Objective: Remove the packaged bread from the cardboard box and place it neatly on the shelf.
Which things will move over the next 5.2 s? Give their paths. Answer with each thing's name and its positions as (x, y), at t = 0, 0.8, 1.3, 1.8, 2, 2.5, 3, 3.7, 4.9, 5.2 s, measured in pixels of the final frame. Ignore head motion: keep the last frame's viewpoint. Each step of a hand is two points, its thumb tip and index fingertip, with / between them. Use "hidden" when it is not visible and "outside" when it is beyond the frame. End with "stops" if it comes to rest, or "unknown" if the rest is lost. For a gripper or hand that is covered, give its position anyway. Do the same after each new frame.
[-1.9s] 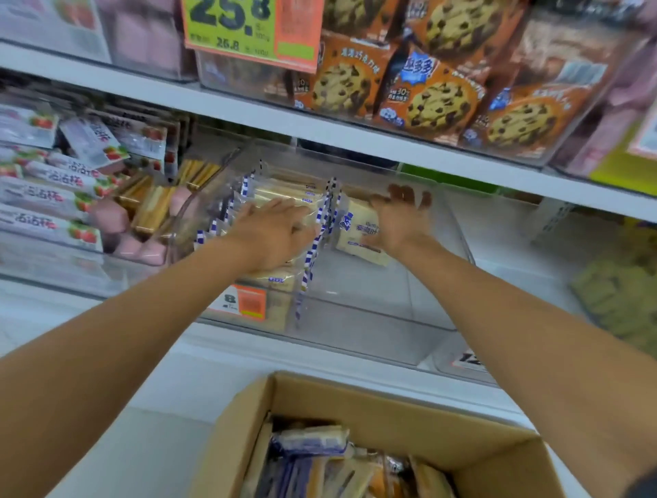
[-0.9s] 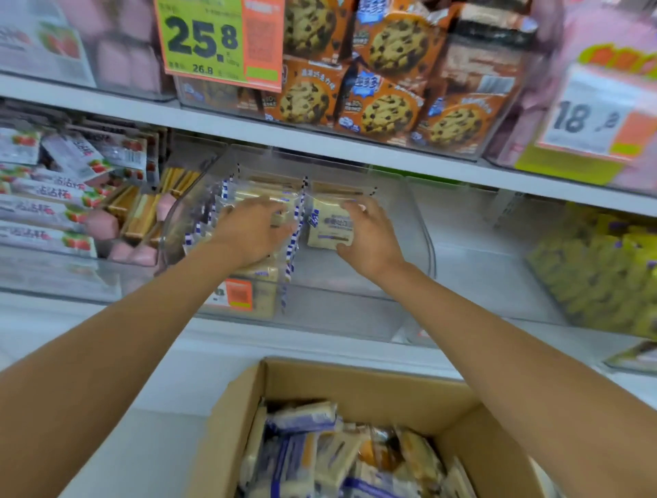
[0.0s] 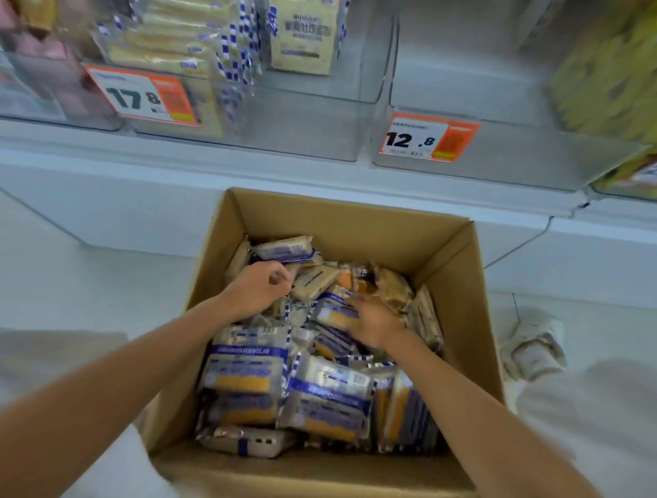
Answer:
blue-trimmed bread packet: (337, 310) (343, 316) (280, 259) (245, 250) (247, 251) (269, 250) (281, 197) (311, 41) (304, 15) (304, 15)
blue-trimmed bread packet: (315, 281) (315, 281) (314, 283) (313, 285) (313, 287) (356, 265) (296, 182) (311, 63) (306, 51) (306, 51)
left hand: (293, 285)/(291, 285) (289, 281)/(292, 260) (277, 254)/(278, 255) (235, 246)/(237, 248) (236, 247)/(239, 247) (264, 249)/(267, 239) (290, 158)/(265, 148) (217, 31)/(213, 13) (308, 203)/(305, 205) (300, 271)/(302, 271)
right hand: (349, 332)/(347, 300) (347, 294)/(345, 297) (313, 253)/(313, 269) (327, 285)/(324, 275) (314, 280)/(336, 265) (372, 276)/(376, 254) (288, 224)/(312, 90) (305, 90)/(311, 15) (368, 221)/(363, 208) (409, 312)/(410, 293)

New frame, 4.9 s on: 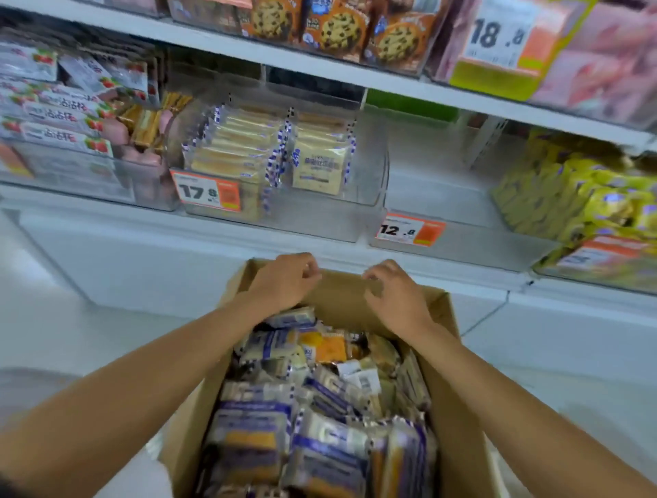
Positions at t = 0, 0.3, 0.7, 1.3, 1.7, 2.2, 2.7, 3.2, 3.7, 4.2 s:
blue-trimmed bread packet: (413, 380) (415, 391) (374, 348) (316, 343) (328, 324) (281, 341) (302, 321) (327, 196) (319, 166) (318, 166)
blue-trimmed bread packet: (328, 456) (328, 456) (328, 456) (328, 456) (328, 456) (341, 425) (317, 325) (327, 213) (314, 180) (312, 178)
left hand: (321, 274)/(318, 276) (305, 333)/(306, 333) (332, 338)/(326, 310) (313, 354)/(311, 322) (321, 336)/(313, 334) (276, 335)/(281, 327) (310, 315)/(313, 316) (305, 202)/(286, 179) (296, 167)/(295, 155) (282, 158)/(298, 140)
right hand: (367, 290)/(363, 280) (400, 375)/(399, 358) (372, 341)/(363, 323) (336, 335)/(348, 296) (350, 329)/(351, 325) (332, 428)/(332, 391) (326, 341)/(315, 306) (328, 229)/(350, 203) (318, 188)/(349, 170) (317, 185)/(354, 151)

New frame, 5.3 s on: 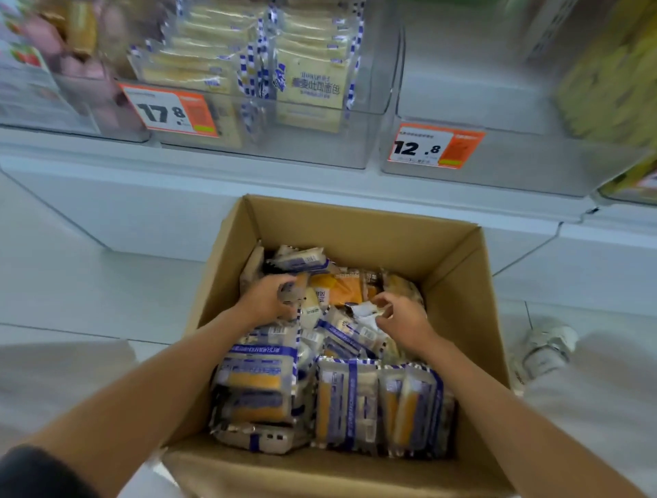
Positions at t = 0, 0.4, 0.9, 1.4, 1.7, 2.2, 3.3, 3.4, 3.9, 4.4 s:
blue-trimmed bread packet: (287, 301) (325, 277) (300, 281) (282, 288) (303, 265) (326, 201) (303, 69) (305, 66) (308, 74) hidden
blue-trimmed bread packet: (347, 334) (347, 334) (347, 334) (349, 326) (322, 257) (328, 216) (302, 102) (305, 104) stops
left hand: (294, 314)/(295, 282) (294, 250)/(302, 265) (294, 282)/(288, 275) (279, 284)/(277, 278) (294, 243)/(315, 258) (300, 222)/(292, 195) (272, 92)/(271, 53) (273, 83)/(270, 48) (293, 247)/(293, 234) (307, 279)/(305, 266)
right hand: (379, 319)/(371, 303) (352, 265)/(352, 263) (357, 307)/(356, 296) (353, 321)/(352, 319) (339, 290)/(315, 274) (328, 222)/(353, 191) (318, 111)/(325, 60) (316, 107)/(328, 52) (346, 259)/(337, 247) (366, 302)/(361, 292)

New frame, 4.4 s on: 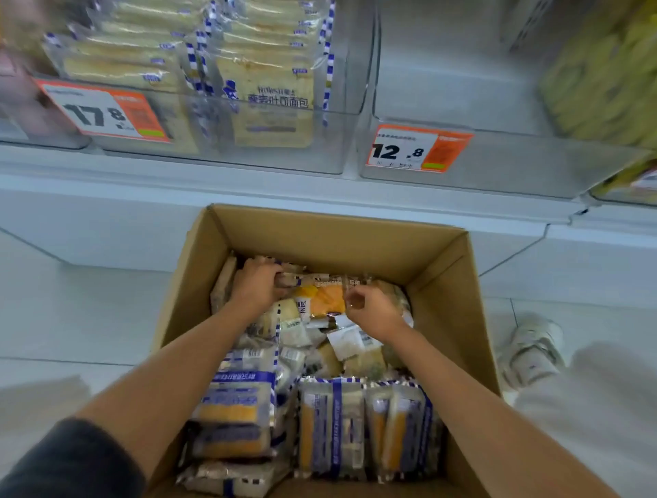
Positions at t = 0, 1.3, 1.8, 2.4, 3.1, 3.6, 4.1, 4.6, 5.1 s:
blue-trimmed bread packet: (279, 277) (252, 313) (288, 298) (284, 234) (268, 58) (263, 93) (252, 88) hidden hidden
blue-trimmed bread packet: (333, 427) (330, 422) (317, 299) (299, 249) (270, 102) (269, 133) (257, 122) stops
blue-trimmed bread packet: (236, 390) (236, 390) (236, 390) (236, 390) (236, 390) (236, 390) (236, 390) (233, 391) (305, 303)
left hand: (286, 290)/(283, 276) (257, 325)/(256, 317) (293, 261)/(323, 277) (278, 220)/(265, 214) (254, 91)/(243, 35) (215, 63)/(220, 29) (248, 200)/(250, 183) (282, 371)/(282, 352) (283, 254)/(271, 244)
right hand: (349, 313)/(344, 302) (310, 390)/(327, 386) (307, 271)/(294, 279) (298, 264)/(330, 168) (248, 85)/(300, 44) (245, 63)/(307, 36) (298, 191)/(292, 179) (364, 334)/(358, 322) (321, 297)/(323, 294)

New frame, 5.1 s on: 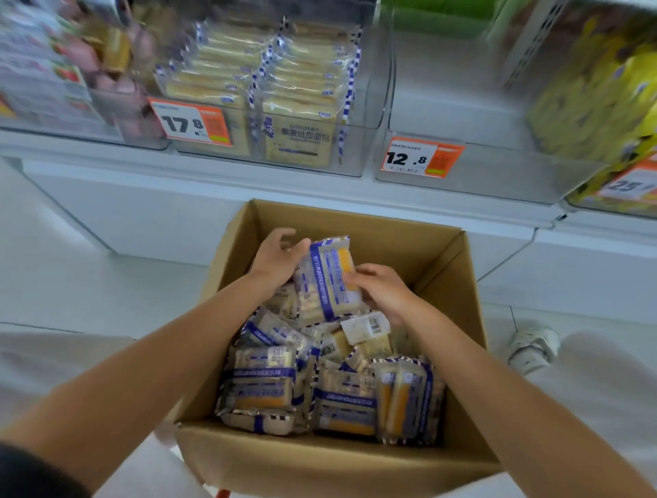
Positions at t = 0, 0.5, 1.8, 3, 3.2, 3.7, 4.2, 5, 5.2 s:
blue-trimmed bread packet: (327, 279) (332, 267) (317, 246) (360, 31) (362, 14) hidden hidden (360, 70) (360, 70)
blue-trimmed bread packet: hidden hidden (336, 242) (381, 25) (381, 6) hidden hidden (373, 69) (373, 69)
left hand: (311, 240)/(300, 234) (323, 274)/(329, 264) (324, 246)/(328, 244) (313, 77)/(312, 52) (312, 74)/(311, 50) (311, 73)/(310, 51) (311, 75)/(310, 50) (302, 83)/(292, 82) (308, 217)/(301, 218)
right hand: (340, 276)/(341, 277) (357, 255)/(356, 252) (339, 271)/(339, 233) (372, 57)/(393, 20) (350, 25)/(369, 11) (341, 25)/(366, 33) (318, 44)/(361, 33) (337, 101)/(337, 98) (345, 222)/(344, 221)

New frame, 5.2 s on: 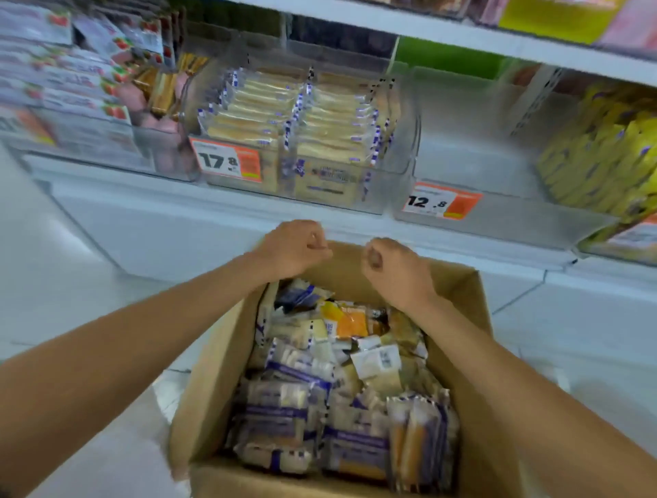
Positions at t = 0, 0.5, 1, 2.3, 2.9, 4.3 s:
blue-trimmed bread packet: (300, 366) (296, 373) (348, 312) (302, 303) (335, 297) (394, 116)
blue-trimmed bread packet: (275, 413) (275, 413) (275, 413) (387, 349) (357, 295) (393, 103)
left hand: (332, 254)/(324, 254) (301, 368)/(302, 360) (341, 300)/(341, 311) (301, 305)/(300, 297) (345, 302)/(350, 299) (347, 138)/(345, 114)
right hand: (367, 260)/(365, 259) (379, 351)/(373, 345) (371, 319)/(371, 309) (395, 315)/(391, 320) (362, 308)/(364, 295) (392, 121)/(428, 91)

